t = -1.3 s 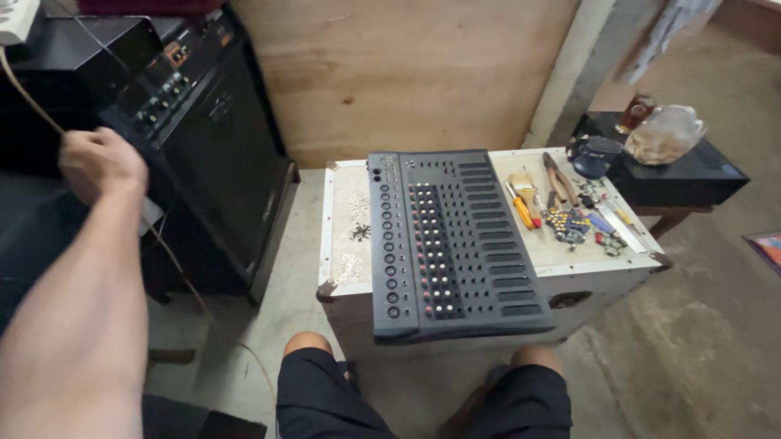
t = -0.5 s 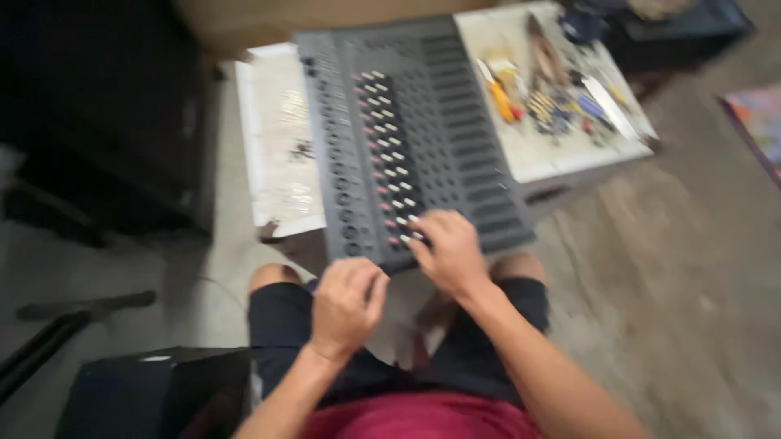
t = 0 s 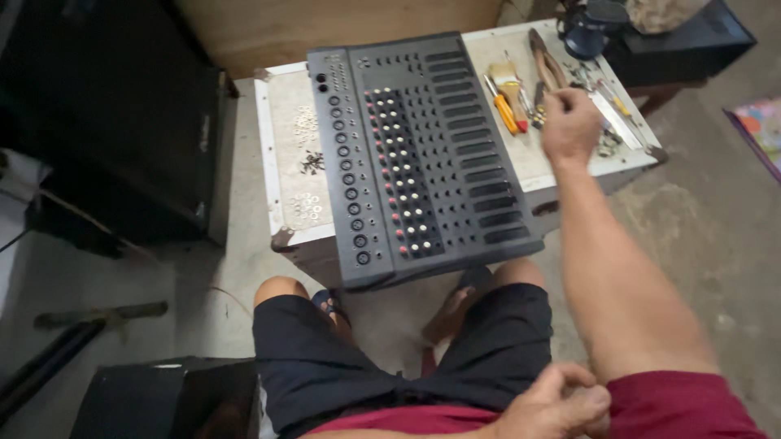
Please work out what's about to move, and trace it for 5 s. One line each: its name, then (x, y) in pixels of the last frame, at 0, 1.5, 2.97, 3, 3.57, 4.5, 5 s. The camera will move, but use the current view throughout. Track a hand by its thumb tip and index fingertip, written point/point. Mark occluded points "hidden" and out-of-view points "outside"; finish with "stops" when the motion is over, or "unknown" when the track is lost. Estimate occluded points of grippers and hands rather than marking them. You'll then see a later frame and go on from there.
white-capped mixer knob: (426, 245) (425, 242) (550, 178) (549, 175) (541, 165) hidden hidden
left hand: (594, 400)/(585, 378) (405, 267)/(387, 241) (406, 262)/(398, 248) (406, 262)/(398, 248) (405, 263)/(397, 248) (413, 262)/(393, 235) (413, 262)/(394, 235)
right hand: (546, 86)/(552, 87) (424, 247)/(429, 238) (537, 174)/(544, 173) (538, 172)/(545, 172) (533, 165)/(542, 162) (419, 242)/(425, 231) (417, 241)/(423, 234)

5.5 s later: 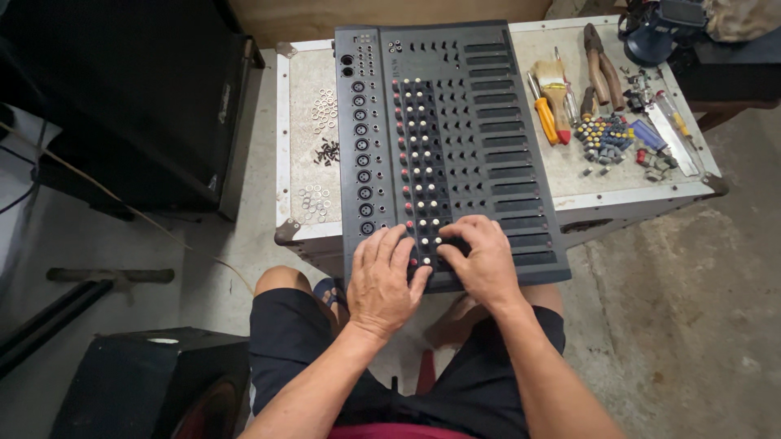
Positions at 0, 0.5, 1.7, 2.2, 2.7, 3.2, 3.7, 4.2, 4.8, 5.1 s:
white-capped mixer knob: (438, 240) (442, 237) (597, 178) hidden hidden hidden hidden hidden hidden hidden
white-capped mixer knob: (436, 222) (436, 222) (436, 222) (436, 222) (434, 218) (433, 219) (433, 215) (433, 219) (433, 216) (437, 200)
left hand: (426, 270)/(410, 238) (425, 269)/(412, 235) (501, 275)/(492, 238) (422, 256)/(400, 221) (443, 264)/(408, 211) (448, 271)/(417, 209) stops
right hand: (443, 248)/(446, 234) (434, 244)/(441, 238) (581, 180)/(591, 175) (464, 218)/(468, 204) (434, 224)/(440, 215) (432, 225)/(438, 218) (431, 223)/(436, 217) (431, 221)/(434, 217) (430, 221)/(434, 215) (438, 202)/(442, 197)

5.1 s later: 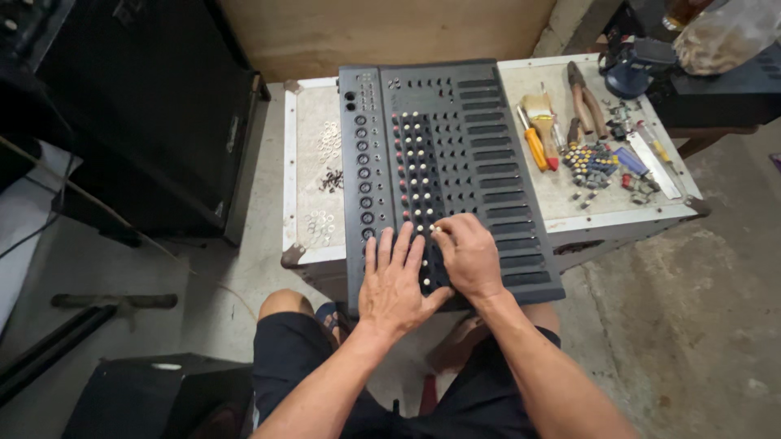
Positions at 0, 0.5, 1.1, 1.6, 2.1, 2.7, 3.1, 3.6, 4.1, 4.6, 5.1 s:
white-capped mixer knob: (437, 229) (609, 216) hidden hidden hidden hidden hidden hidden hidden hidden hidden
white-capped mixer knob: (430, 212) (430, 212) (430, 212) (430, 212) (433, 226) (433, 226) (433, 226) (432, 227) (508, 201) (596, 224) (602, 207)
left hand: (445, 291)/(417, 235) (446, 295)/(415, 239) (446, 294)/(411, 240) (438, 285)/(416, 254) (450, 281)/(412, 229) (452, 278)/(420, 230) (453, 279)/(422, 230) (453, 278)/(422, 231) (450, 279)/(421, 232) (445, 281)/(417, 232) (437, 258)/(410, 222)
right hand: (437, 230)/(441, 225) (596, 208)/(606, 205) (561, 214)/(577, 205) (471, 244)/(473, 240) (439, 231)/(444, 221) (434, 231)/(439, 224) (434, 230)/(439, 224) (434, 230)/(438, 225) (506, 203)/(509, 196) (585, 220)/(594, 216) (592, 202)/(599, 197)

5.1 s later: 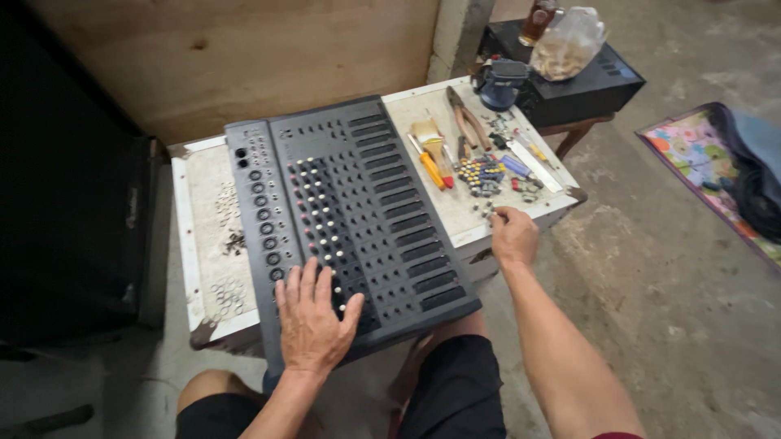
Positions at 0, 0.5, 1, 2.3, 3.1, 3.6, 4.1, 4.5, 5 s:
white-capped mixer knob: (339, 252) (339, 252) (342, 247) (345, 250) (345, 247) (348, 241) (405, 222) (506, 228) (500, 217)
left hand: (359, 297)/(325, 268) (364, 294)/(330, 267) (368, 287)/(336, 259) (313, 325)/(334, 304) (331, 348)/(362, 295) (400, 326)/(419, 301) (463, 333)/(520, 343) (464, 269)/(454, 252) (478, 234)/(466, 219)
right hand: (492, 209)/(497, 203) (451, 221)/(458, 213) (355, 245)/(356, 238) (347, 250)/(350, 241) (350, 245)/(352, 240) (354, 238)/(356, 234) (410, 222)/(411, 216) (500, 225)/(504, 219) (494, 218)/(497, 210)

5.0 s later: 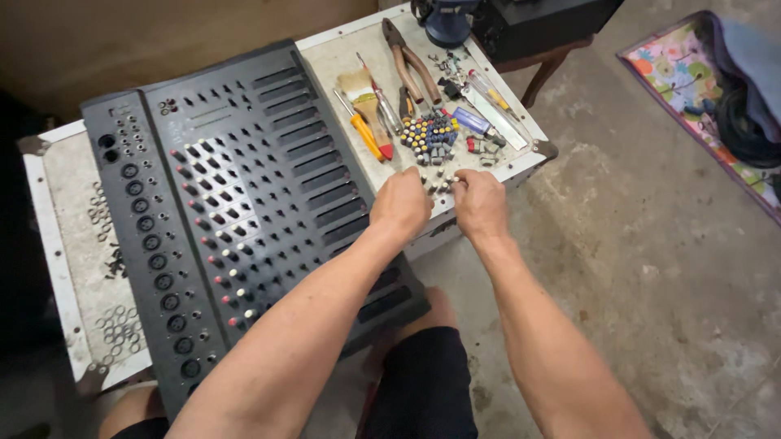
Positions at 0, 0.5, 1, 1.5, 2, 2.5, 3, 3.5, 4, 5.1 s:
white-capped mixer knob: hidden hidden hidden hidden (279, 232) (298, 227) (290, 208) (278, 211) (277, 220) (446, 169)
left hand: (433, 200)/(419, 183) (430, 190)/(424, 186) (432, 174)/(427, 168) (354, 209)/(347, 199) (247, 241)/(241, 236) (274, 239)/(270, 233) (269, 238)/(264, 228) (260, 237)/(255, 226) (263, 240)/(261, 226) (264, 244)/(263, 230)
right hand: (452, 179)/(455, 168) (443, 196)/(448, 181) (444, 180)/(446, 168) (418, 189)/(424, 173) (285, 236)/(281, 218) (301, 233)/(300, 221) (290, 213)/(292, 202) (284, 217)/(277, 207) (279, 222)/(272, 212) (436, 169)/(448, 160)

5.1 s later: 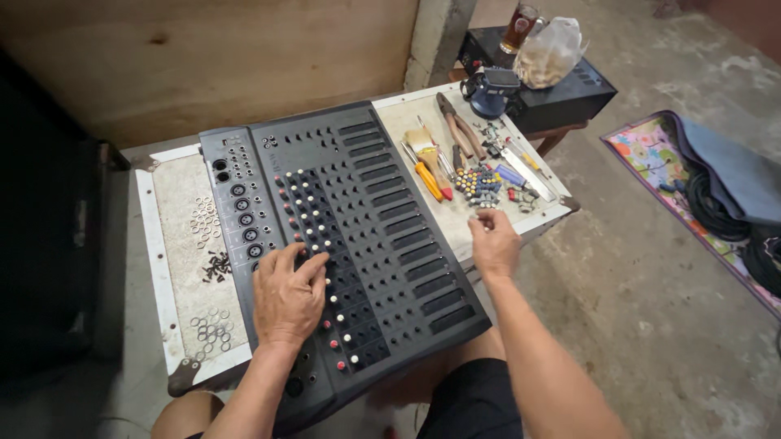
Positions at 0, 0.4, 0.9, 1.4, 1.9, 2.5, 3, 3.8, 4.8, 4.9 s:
white-capped mixer knob: (327, 243) (327, 243) (327, 243) (327, 243) (322, 243) (323, 244) (324, 243) (323, 242) (456, 205) (474, 215)
left hand: (322, 271)/(323, 257) (319, 272)/(321, 259) (320, 272)/(321, 259) (321, 271)/(321, 258) (323, 266)/(313, 244) (329, 264)/(325, 257) (327, 263)/(317, 255) (328, 264)/(325, 247) (323, 264)/(317, 239) (322, 265)/(316, 240)
right hand: (471, 217)/(480, 210) (478, 215)/(478, 210) (468, 226)/(467, 218) (456, 221)/(461, 209) (335, 244)/(334, 234) (337, 242)/(335, 234) (333, 245)/(334, 235) (332, 242)/(333, 237) (454, 207)/(458, 200) (471, 214)/(476, 208)

